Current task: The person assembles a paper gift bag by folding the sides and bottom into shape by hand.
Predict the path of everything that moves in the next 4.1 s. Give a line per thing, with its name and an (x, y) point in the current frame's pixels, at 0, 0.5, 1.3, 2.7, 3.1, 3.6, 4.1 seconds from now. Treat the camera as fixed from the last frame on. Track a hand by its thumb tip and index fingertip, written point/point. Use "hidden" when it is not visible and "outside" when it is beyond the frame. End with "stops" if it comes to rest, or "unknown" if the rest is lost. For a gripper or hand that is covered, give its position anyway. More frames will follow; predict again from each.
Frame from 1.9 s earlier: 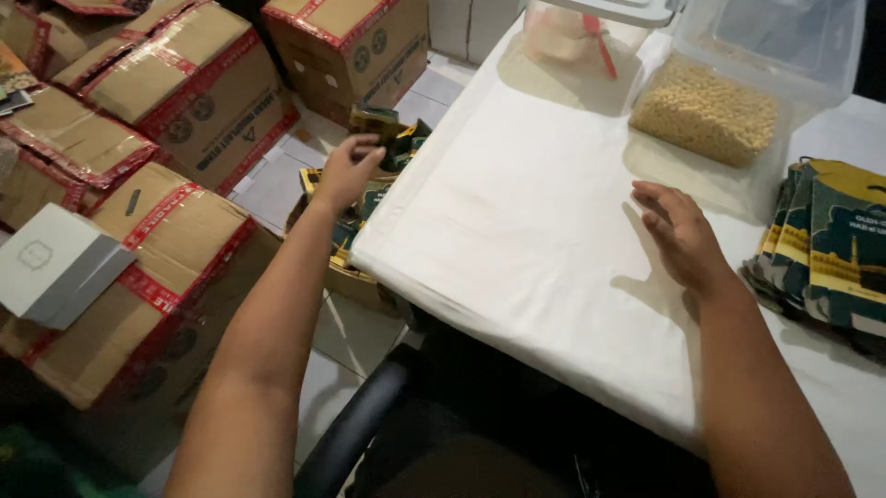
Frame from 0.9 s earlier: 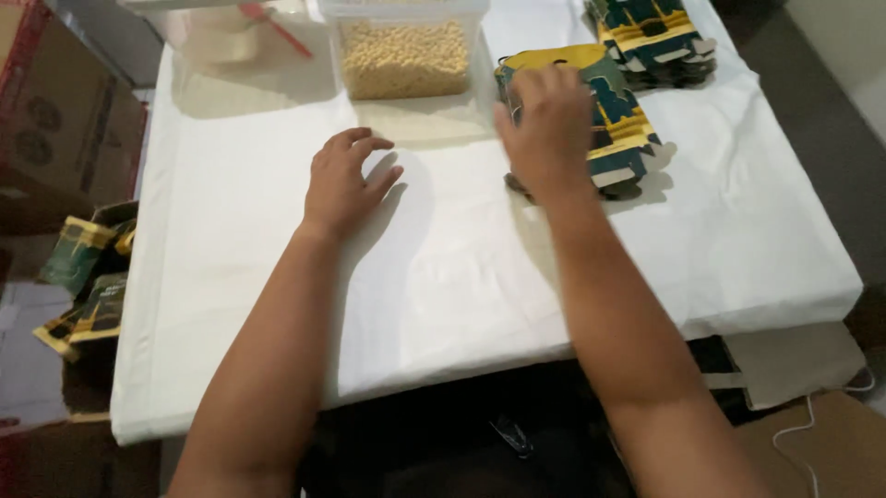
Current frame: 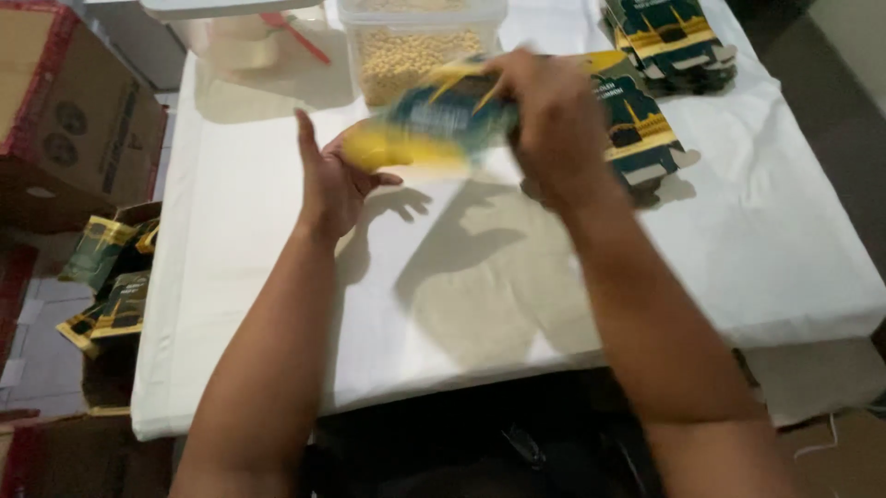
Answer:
green and yellow paper gift bag: (446, 118) (417, 113) (426, 135) (433, 153) (426, 145) stops
left hand: (299, 114)/(388, 120) (376, 136)/(364, 113) (426, 183)/(372, 110) (412, 171)/(413, 143) (401, 133)/(418, 120) (448, 190)/(447, 147) (416, 190)/(429, 163)
right hand: (486, 83)/(490, 71) (478, 135)/(487, 96) (475, 155)/(456, 113) (482, 158)/(462, 137) (473, 174)/(498, 139) (445, 190)/(470, 141) (440, 185)/(453, 159)

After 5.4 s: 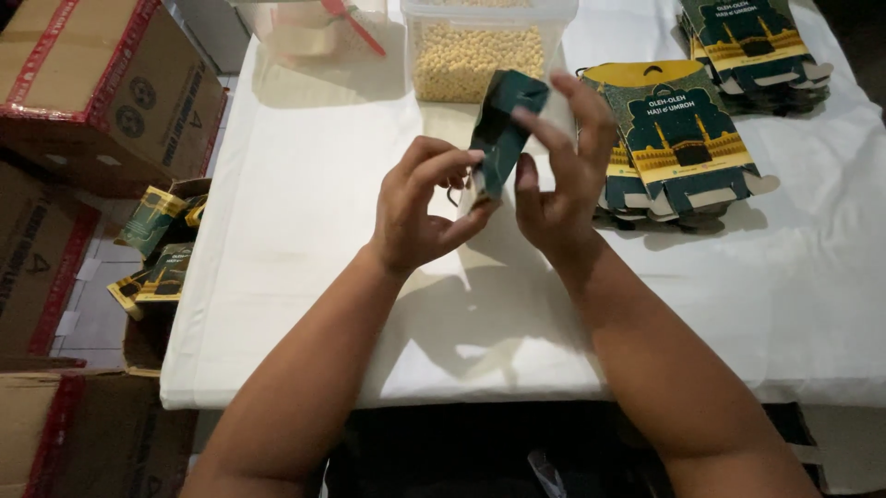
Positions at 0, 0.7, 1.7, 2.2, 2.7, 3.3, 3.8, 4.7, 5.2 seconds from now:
green and yellow paper gift bag: (498, 145) (476, 144) (472, 125) (479, 140) (483, 139) (491, 143) (479, 139) (462, 143) (475, 121)
left hand: (487, 195)/(474, 154) (467, 185)/(464, 157) (476, 183)/(443, 140) (457, 165)/(438, 134) (463, 163)/(462, 141) (483, 171)/(469, 141) (468, 163)/(468, 134) (473, 167)/(464, 161) (456, 146)/(441, 109)
right hand: (528, 150)/(516, 112) (496, 192)/(496, 182) (478, 217)/(460, 167) (560, 166)/(541, 136) (475, 164)/(479, 156) (496, 152)/(497, 155) (526, 147)/(491, 111) (490, 160)/(476, 129) (516, 140)/(529, 104)

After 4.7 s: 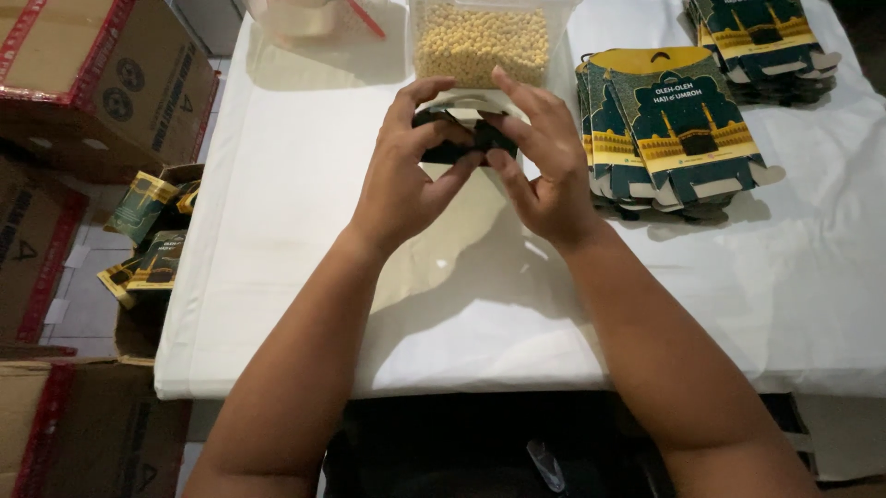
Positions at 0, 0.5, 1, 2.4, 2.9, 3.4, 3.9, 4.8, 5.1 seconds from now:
green and yellow paper gift bag: (467, 129) (482, 105) (468, 109) (486, 149) (486, 138) (485, 133) (487, 135) (489, 139) (481, 133)
left hand: (477, 154)/(468, 148) (462, 131)/(447, 92) (439, 121)/(389, 53) (494, 203)/(474, 135) (485, 192)/(465, 151) (480, 186)/(457, 143) (493, 180)/(465, 133) (473, 187)/(451, 104) (470, 186)/(450, 135)
right hand: (496, 147)/(481, 114) (523, 127)/(538, 88) (502, 149)/(538, 107) (502, 161)/(493, 123) (482, 168)/(519, 169) (502, 150)/(529, 169) (494, 151)/(526, 159) (494, 190)/(546, 89) (485, 186)/(517, 136)

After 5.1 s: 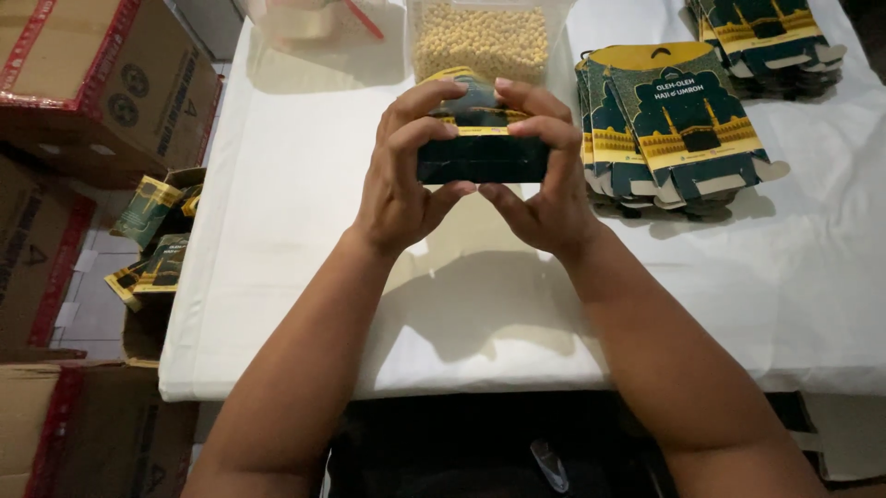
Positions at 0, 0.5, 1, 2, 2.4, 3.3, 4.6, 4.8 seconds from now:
green and yellow paper gift bag: (479, 131) (483, 135) (497, 70) (498, 154) (493, 152) (467, 142) (461, 157) (458, 158)
left hand: (468, 185)/(448, 133) (470, 144)/(451, 102) (426, 104)/(426, 95) (490, 205)/(465, 97) (503, 200)/(457, 85) (436, 127)/(444, 106) (439, 122)/(414, 145) (442, 127)/(418, 147)
right hand: (483, 185)/(515, 134) (483, 167)/(529, 106) (522, 120)/(577, 80) (563, 140)/(550, 131) (534, 174)/(521, 132) (476, 163)/(472, 129) (490, 150)/(516, 136) (471, 158)/(485, 127)

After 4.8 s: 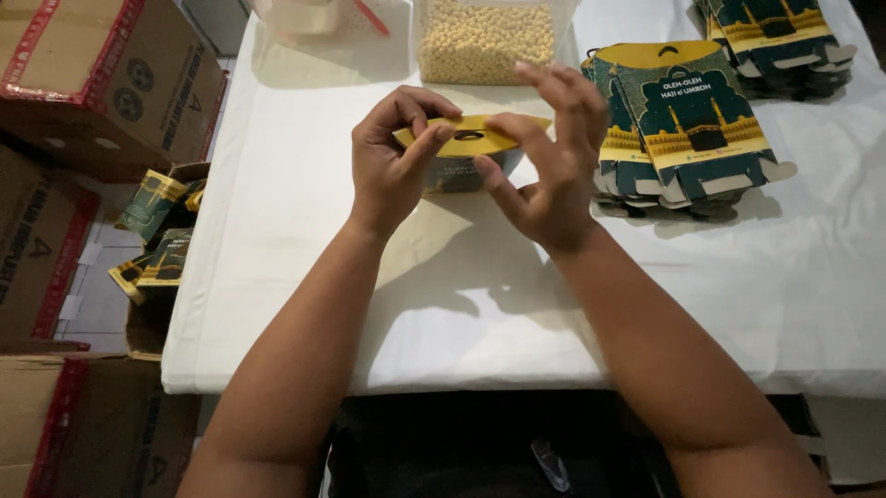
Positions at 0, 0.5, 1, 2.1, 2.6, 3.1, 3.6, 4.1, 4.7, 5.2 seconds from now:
green and yellow paper gift bag: (464, 154) (472, 157) (474, 159) (171, 245) hidden hidden hidden hidden hidden hidden
green and yellow paper gift bag: (699, 120) (699, 120) (699, 120) (699, 120) (699, 120) (699, 120) (708, 121) (496, 134) (482, 102) (483, 88)
left hand: (447, 122)/(423, 142) (453, 127)/(430, 150) (433, 135)/(448, 64) (143, 241)/(158, 251) (272, 111)/(260, 97) (467, 169)/(465, 145) (472, 163)/(471, 141) (388, 105)/(453, 128) (460, 138)/(446, 96) (493, 158)/(432, 66)
right hand: (477, 154)/(490, 123) (521, 131)/(504, 146) (523, 137)/(500, 112) (448, 211)/(447, 180) (453, 197)/(454, 170) (624, 108)/(660, 87) (706, 120)/(704, 129) (553, 86)/(536, 96) (542, 130)/(538, 74) (512, 131)/(595, 91)

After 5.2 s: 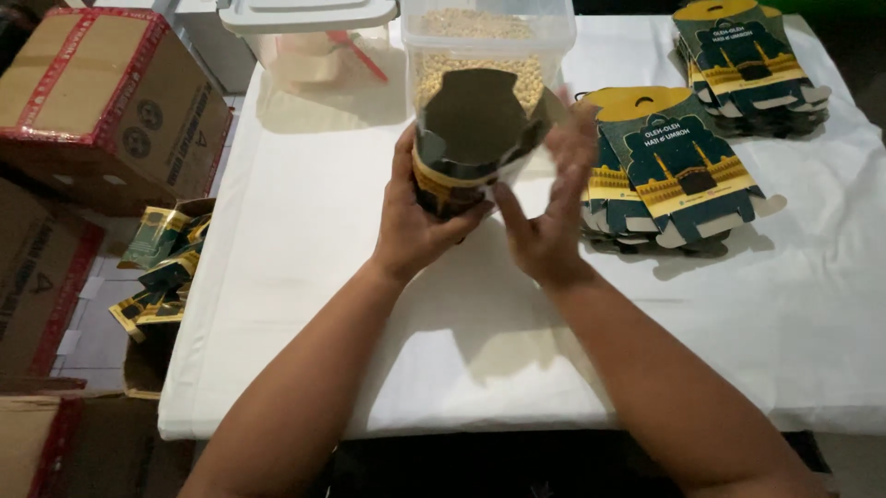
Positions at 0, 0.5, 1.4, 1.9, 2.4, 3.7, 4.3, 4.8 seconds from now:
green and yellow paper gift bag: (473, 149) (475, 180) (476, 176) (481, 187) (479, 185) (503, 164) (479, 168) (473, 166)
left hand: (486, 204)/(427, 120) (472, 214)/(460, 168) (469, 215)/(488, 174) (474, 239)/(465, 178) (466, 242)/(469, 209) (495, 227)/(486, 186) (479, 221)/(481, 207) (473, 213)/(463, 203)
right hand: (504, 181)/(579, 151) (504, 182)/(491, 167) (491, 233)/(534, 184) (501, 210)/(496, 200) (483, 214)/(481, 202) (511, 203)/(502, 197) (492, 217)/(502, 214) (490, 228)/(483, 204)

